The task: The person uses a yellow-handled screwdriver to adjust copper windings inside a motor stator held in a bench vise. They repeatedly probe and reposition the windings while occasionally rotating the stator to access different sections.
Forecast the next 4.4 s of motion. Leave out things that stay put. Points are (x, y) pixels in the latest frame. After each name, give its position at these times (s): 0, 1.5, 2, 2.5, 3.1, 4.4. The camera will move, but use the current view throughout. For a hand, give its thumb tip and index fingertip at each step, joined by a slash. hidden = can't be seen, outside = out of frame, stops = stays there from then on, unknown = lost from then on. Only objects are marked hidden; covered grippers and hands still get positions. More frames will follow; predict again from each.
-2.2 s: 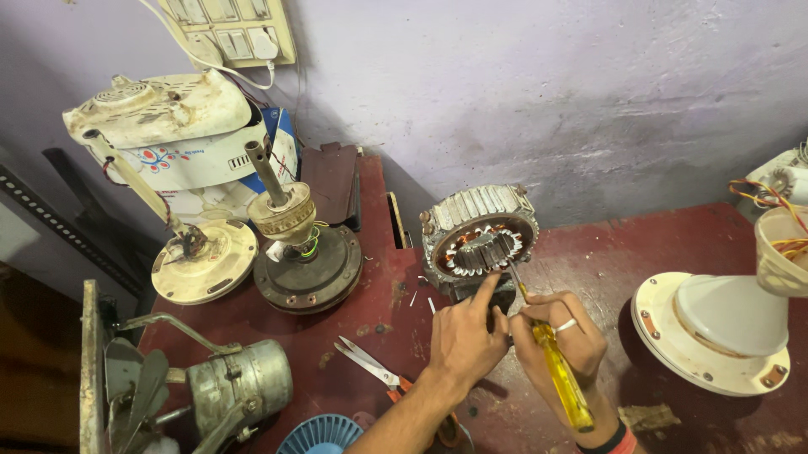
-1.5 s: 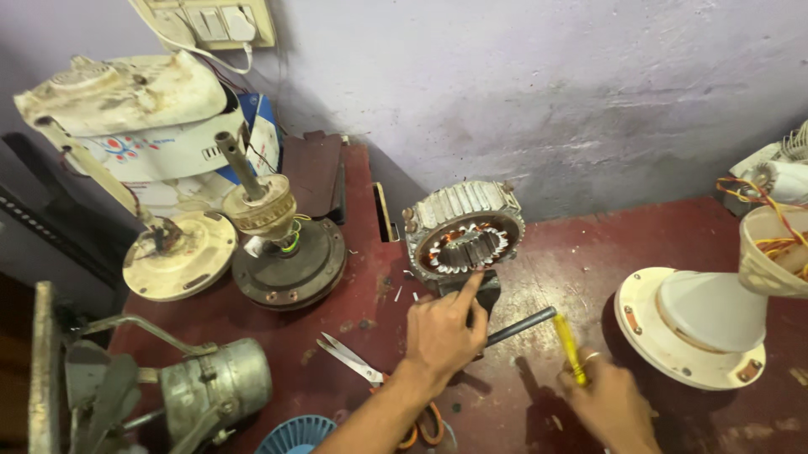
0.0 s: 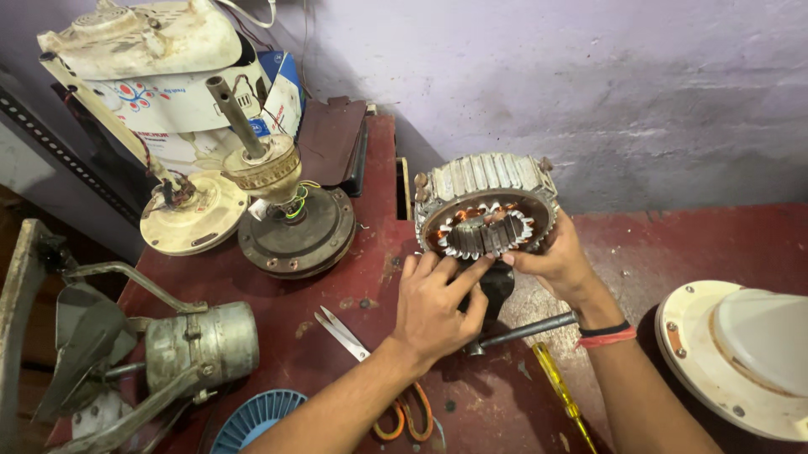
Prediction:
metal vise handle: (526, 332) (526, 332) (526, 332) (496, 344) (491, 340) (528, 336)
left hand: (477, 287)/(491, 258) (457, 254)/(427, 204) (462, 260)/(420, 203) (460, 263)/(426, 204) (456, 262)/(423, 208) (477, 276)/(460, 289)
right hand: (507, 258)/(512, 206) (504, 260)/(510, 215) (511, 264)/(517, 213) (499, 324)/(521, 331) (484, 352)/(527, 353) (467, 363)/(504, 349)

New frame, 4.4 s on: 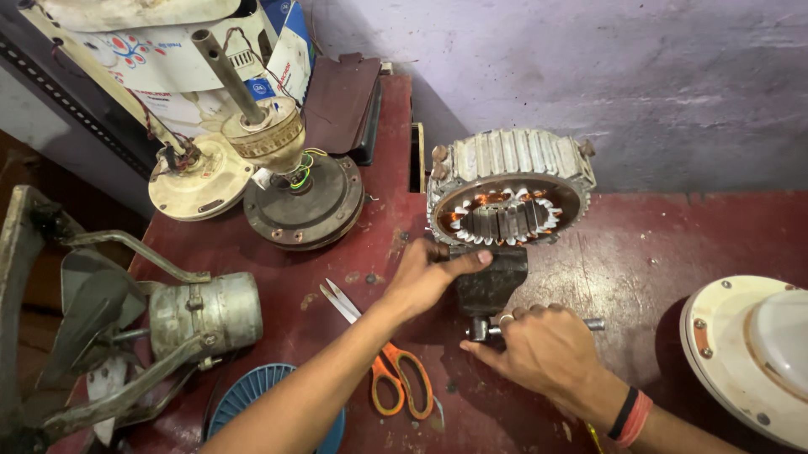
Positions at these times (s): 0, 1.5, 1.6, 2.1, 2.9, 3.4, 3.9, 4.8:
metal vise handle: (537, 328) (524, 372) stops
left hand: (486, 261)/(467, 271) (498, 318)/(535, 271) (497, 319)/(537, 265) (501, 316)/(521, 284) (499, 308)/(506, 295) (498, 306)/(514, 285) (499, 300)/(528, 246) (464, 288)/(485, 253)
right hand: (469, 350)/(510, 338) (540, 285)/(550, 274) (538, 291)/(548, 283) (543, 298)/(563, 278) (515, 252)/(513, 199) (527, 262)/(535, 190) (562, 320)/(563, 288) (534, 255)/(542, 238)

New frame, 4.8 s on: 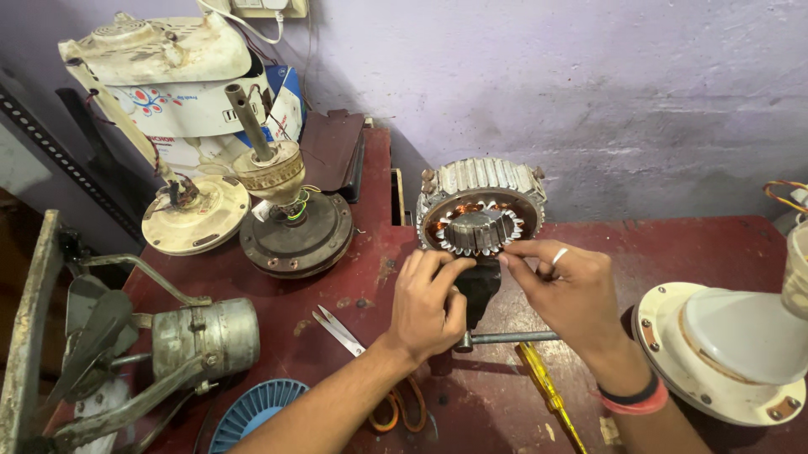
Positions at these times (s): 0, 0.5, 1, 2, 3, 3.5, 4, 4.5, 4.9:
left hand: (452, 291)/(467, 260) (460, 297)/(472, 244) (464, 290)/(477, 251) (461, 296)/(474, 239) (405, 271)/(406, 264) (399, 204)/(411, 205) (420, 191)/(448, 199) (424, 180)/(453, 191) (426, 179)/(457, 190)
right hand: (506, 257)/(511, 244) (491, 249)/(498, 236) (512, 292)/(513, 280) (498, 273)/(510, 254) (489, 260)/(495, 251) (492, 262)/(498, 250) (484, 255)/(493, 249) (490, 274)/(499, 271) (486, 265)/(491, 259)

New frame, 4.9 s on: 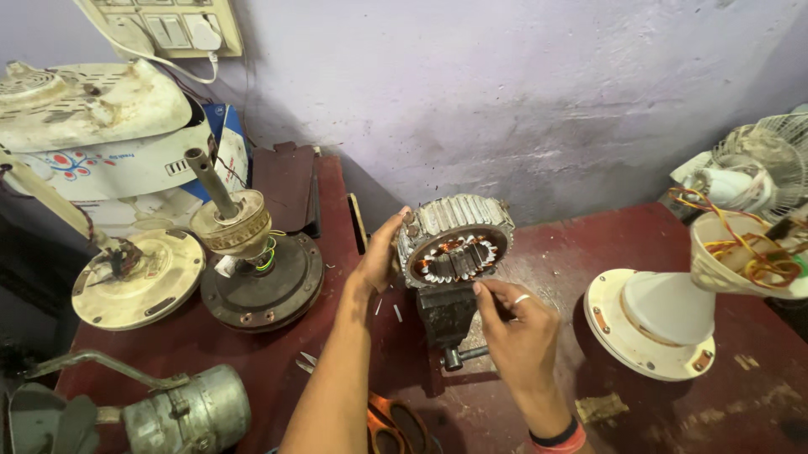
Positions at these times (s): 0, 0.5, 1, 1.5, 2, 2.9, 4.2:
motor stator with copper windings: (454, 242) (455, 238) (454, 239) (453, 242) (455, 241) (455, 237) (471, 242)
left hand: (403, 208)/(428, 211) (405, 204)/(430, 209) (403, 208)/(427, 211) (403, 211)/(429, 217) (402, 212)/(429, 215) (399, 207)/(422, 210) (473, 374)/(465, 354)
right hand: (481, 285)/(484, 279) (486, 290)/(491, 286) (481, 278)/(487, 280) (488, 280)/(491, 288) (494, 302)/(496, 308) (471, 277)/(475, 219) (535, 355)/(531, 290)

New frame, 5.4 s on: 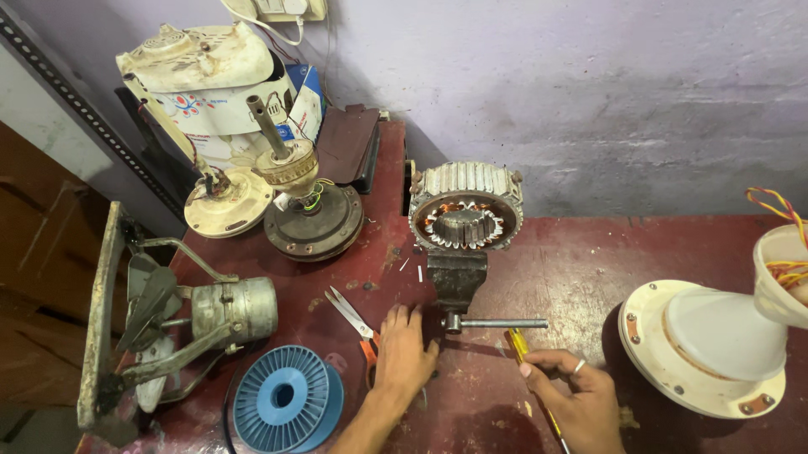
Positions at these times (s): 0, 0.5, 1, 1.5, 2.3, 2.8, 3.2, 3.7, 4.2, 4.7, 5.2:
blue spool of copper wire: (288, 399) (288, 399) (288, 399) (288, 399) (342, 342) (379, 318) (305, 326) (258, 340) (221, 347) (351, 325) (344, 350)
left hand: (435, 341)/(422, 313) (468, 389)/(467, 384) (470, 405)/(481, 391) (343, 347)/(319, 292) (311, 307)/(304, 325) (303, 260)/(321, 291) (228, 276)/(249, 303) (175, 296)/(198, 319) (147, 309)/(170, 313) (267, 284)/(290, 293) (281, 296)/(294, 324)
right hand: (527, 373)/(526, 362) (530, 358)/(535, 345) (554, 356)/(561, 353) (567, 344)/(581, 337) (385, 398)/(411, 295) (462, 335)/(461, 294) (666, 330)/(649, 333) (757, 315)/(754, 341) (665, 350)/(681, 341) (439, 387)/(479, 268) (548, 343)/(545, 332)

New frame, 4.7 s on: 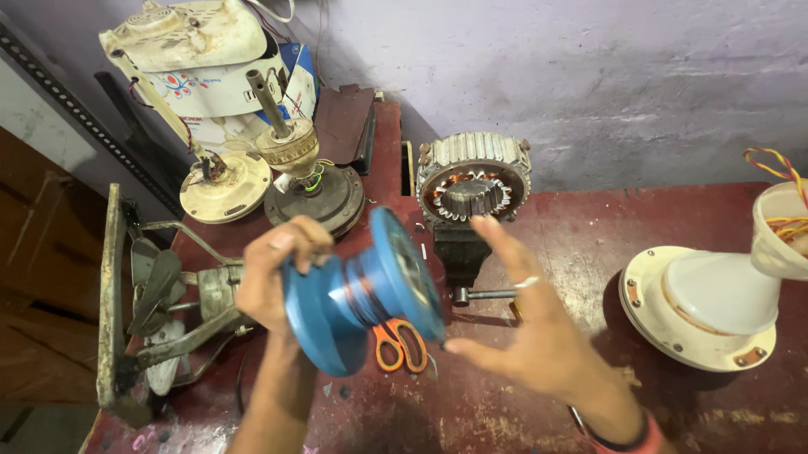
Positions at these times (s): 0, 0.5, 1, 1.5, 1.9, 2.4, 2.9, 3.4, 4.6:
blue spool of copper wire: (364, 291) (356, 316) (285, 385) (308, 409) (291, 378) stops
left hand: (282, 249)/(304, 260) (295, 263)/(307, 292) (259, 312)/(258, 339) (324, 333)/(309, 361) (383, 296)/(365, 305) (460, 253)/(441, 264) (458, 247)/(440, 260) (466, 257)/(465, 236) (448, 256)/(458, 227)
right hand: (455, 342)/(492, 223) (554, 301)/(550, 291) (746, 335)/(757, 346) (647, 451)/(612, 407) (585, 331)/(578, 303) (485, 216)/(512, 150) (477, 227)/(478, 186) (493, 234)/(516, 182) (478, 213)/(482, 200)

